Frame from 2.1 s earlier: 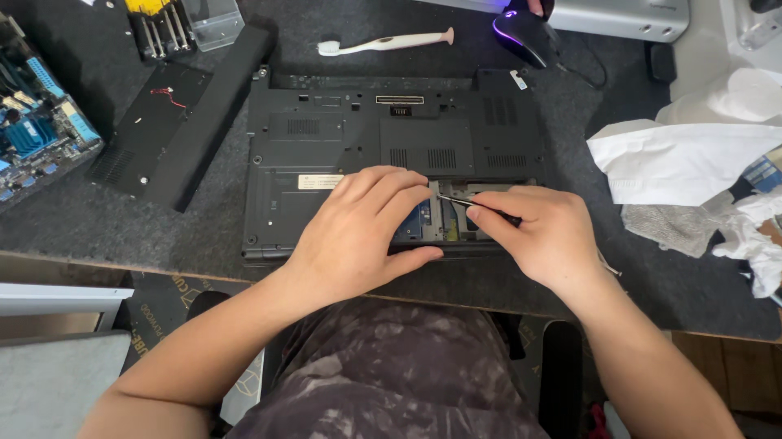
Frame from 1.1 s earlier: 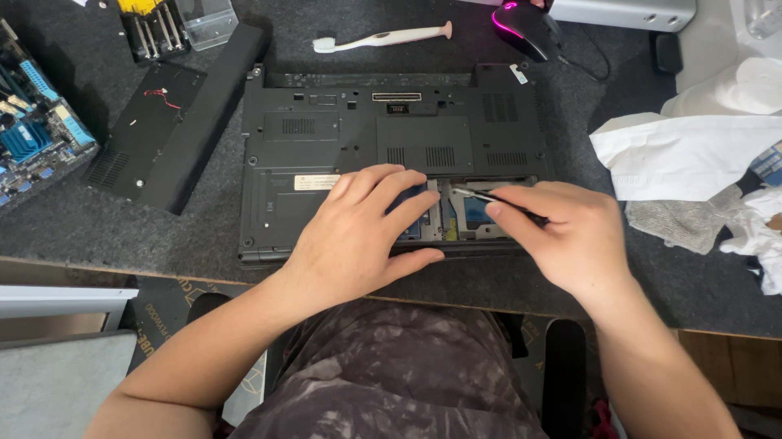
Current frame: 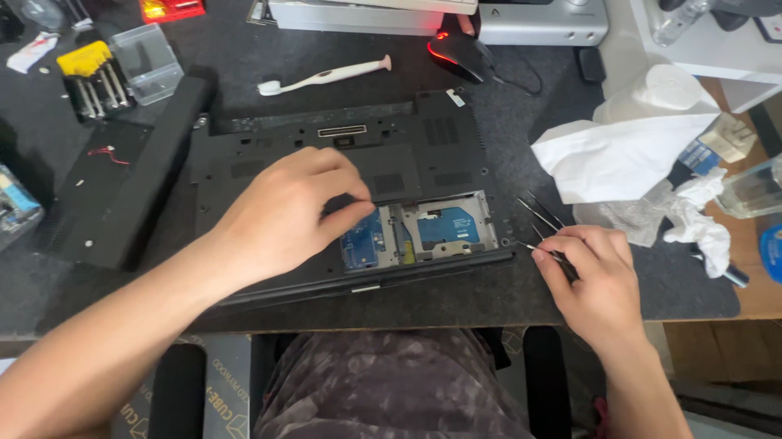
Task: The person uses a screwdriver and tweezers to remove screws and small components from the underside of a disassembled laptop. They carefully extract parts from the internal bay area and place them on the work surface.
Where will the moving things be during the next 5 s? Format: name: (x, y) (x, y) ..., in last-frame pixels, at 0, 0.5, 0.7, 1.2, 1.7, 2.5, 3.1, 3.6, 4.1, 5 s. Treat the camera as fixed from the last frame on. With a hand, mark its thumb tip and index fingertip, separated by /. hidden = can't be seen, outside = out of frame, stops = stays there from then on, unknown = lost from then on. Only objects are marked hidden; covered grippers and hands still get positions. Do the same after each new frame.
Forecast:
thin silver precision screwdriver: (546, 252) (541, 250) (543, 250) (541, 251) (499, 229) (397, 188) (391, 197) (387, 209) (382, 214) (372, 223)
left hand: (367, 208)/(364, 206) (392, 212)/(378, 220) (394, 216)/(381, 219) (391, 215)/(378, 217) (391, 215)/(381, 216) (382, 207)/(380, 198) stops
right hand: (541, 251)/(543, 248) (539, 247)/(542, 247) (539, 246)/(542, 248) (538, 246)/(542, 246) (485, 235)/(483, 227) (429, 173)/(427, 187) (416, 182)/(414, 195) (419, 185)/(413, 201) (389, 201)/(406, 210) (413, 208)/(419, 215)

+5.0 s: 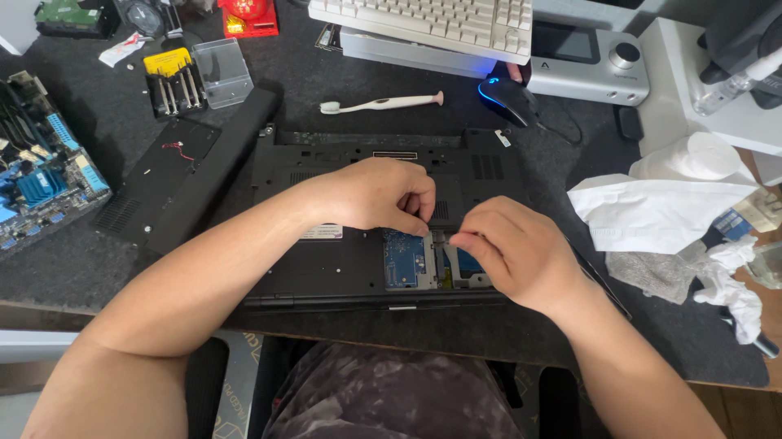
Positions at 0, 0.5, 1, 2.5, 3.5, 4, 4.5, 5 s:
right hand: (458, 235)/(461, 242) (455, 234)/(460, 248) (449, 243)/(456, 250) (451, 241)/(454, 248) (431, 244)/(445, 247) (443, 235)/(448, 240) (436, 241)/(445, 246) (442, 241)/(447, 241)

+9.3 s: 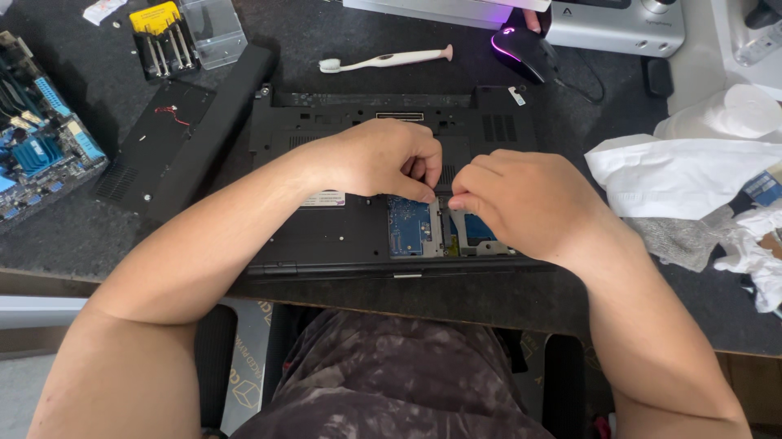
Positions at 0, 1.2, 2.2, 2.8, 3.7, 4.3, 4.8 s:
black tweezers with silver tips: hidden hidden (592, 233) (520, 209) (495, 204) (499, 201) (492, 210)
right hand: (457, 198)/(462, 206) (461, 190)/(466, 201) (590, 232)/(597, 221) (486, 204)/(492, 208) (466, 201)/(474, 208) (474, 198)/(483, 203) (469, 206)/(479, 207)

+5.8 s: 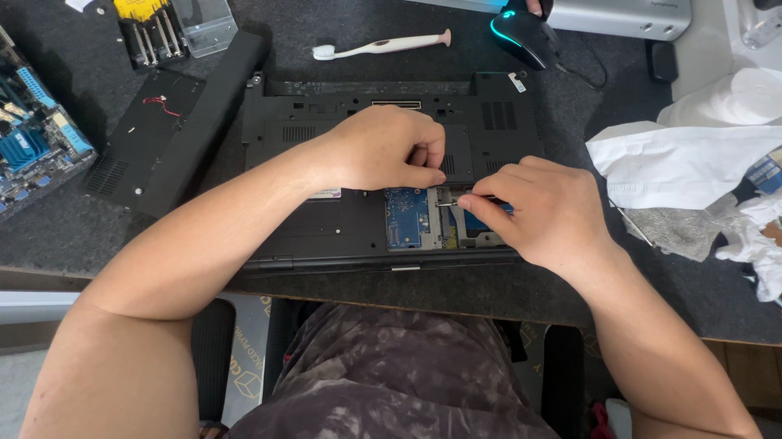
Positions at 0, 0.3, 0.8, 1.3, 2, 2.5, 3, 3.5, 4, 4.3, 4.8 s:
black tweezers with silver tips: (492, 201) (492, 201) (495, 197) (496, 197) (483, 208) (482, 210) (483, 209) (493, 201) (480, 196) stops
right hand: (467, 196)/(476, 199) (467, 197)/(475, 201) (472, 190)/(475, 198) (475, 193)/(477, 201) (471, 203)/(479, 203) (473, 202)/(478, 203) (472, 201)/(479, 204) (476, 189)/(484, 192) (463, 185)/(469, 186) stops

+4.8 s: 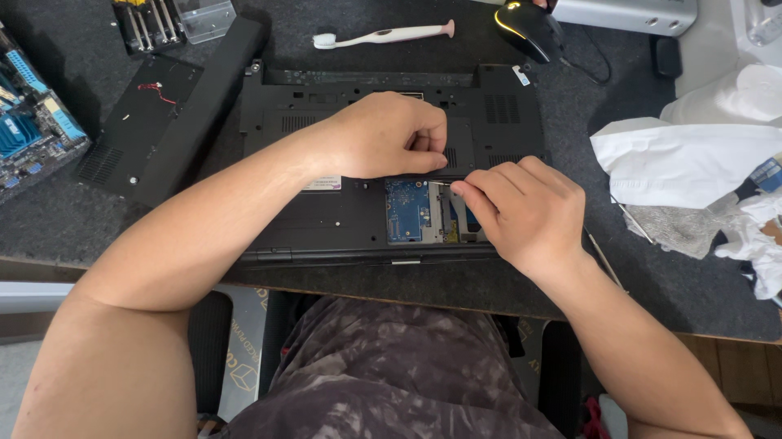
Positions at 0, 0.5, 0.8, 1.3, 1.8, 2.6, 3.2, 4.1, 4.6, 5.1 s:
black tweezers with silver tips: (478, 189) (470, 195) (468, 195) (486, 195) (494, 198) (494, 198) (495, 200) (492, 201) (493, 201) (507, 191)
right hand: (462, 181)/(468, 183) (456, 185)/(463, 188) (453, 187)/(462, 188) (463, 183)/(470, 190) (475, 190)/(477, 195) (471, 191)/(474, 194) (475, 190)/(480, 191) (475, 192)/(480, 193) (475, 190)/(482, 192) (491, 180)/(497, 180)

